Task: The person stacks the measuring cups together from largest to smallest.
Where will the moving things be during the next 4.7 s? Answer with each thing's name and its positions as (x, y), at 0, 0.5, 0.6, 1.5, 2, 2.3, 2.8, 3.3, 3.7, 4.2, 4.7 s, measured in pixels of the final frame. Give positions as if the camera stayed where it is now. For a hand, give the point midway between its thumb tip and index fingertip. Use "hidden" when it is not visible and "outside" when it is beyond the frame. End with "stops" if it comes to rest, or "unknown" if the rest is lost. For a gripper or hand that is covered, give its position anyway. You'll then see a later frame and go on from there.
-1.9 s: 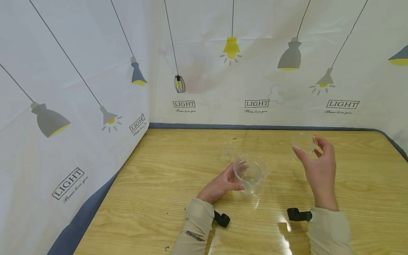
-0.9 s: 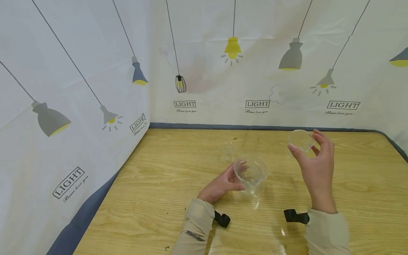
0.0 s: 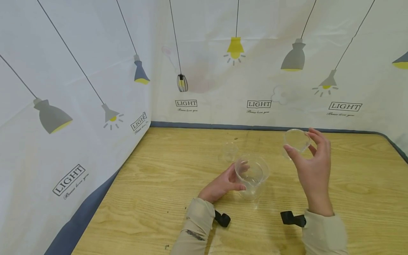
medium clear plastic measuring cup: (296, 143) (291, 144) (288, 144) (268, 150) (263, 152) (261, 153) (258, 155) (253, 158) (252, 160) (251, 162) (250, 164)
right hand: (292, 139) (286, 140) (283, 140) (266, 146) (260, 149) (258, 149) (256, 151) (251, 154) (250, 154) stops

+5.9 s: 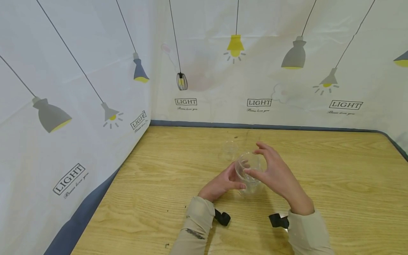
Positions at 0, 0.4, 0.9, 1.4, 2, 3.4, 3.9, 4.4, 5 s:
right hand: (248, 160) (248, 161) (248, 162) (248, 165) (248, 165) (249, 167) stops

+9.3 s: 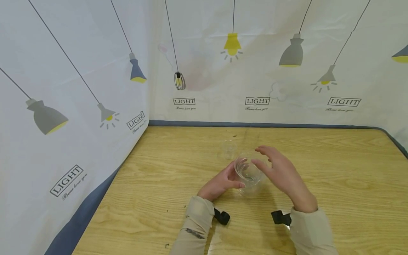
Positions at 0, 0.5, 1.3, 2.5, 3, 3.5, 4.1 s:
right hand: (252, 153) (269, 146) (273, 154) (264, 163) (259, 170) (256, 171) (253, 170)

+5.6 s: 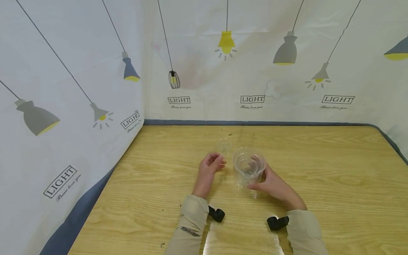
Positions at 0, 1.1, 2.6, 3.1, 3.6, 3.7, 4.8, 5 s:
left hand: (221, 155) (215, 146) (225, 143) (224, 144) (224, 144) (224, 144) (225, 147) (226, 147)

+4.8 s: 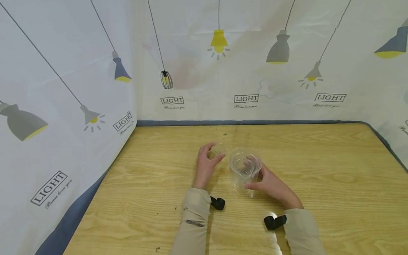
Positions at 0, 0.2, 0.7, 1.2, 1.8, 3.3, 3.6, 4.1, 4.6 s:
small clear plastic measuring cup: (217, 152) (218, 152) (216, 153) (214, 152) (217, 148) (227, 144) (233, 145) (236, 146) (240, 151)
left hand: (220, 147) (220, 148) (218, 149) (217, 147) (218, 143) (228, 140) (234, 141) (236, 143) (241, 147)

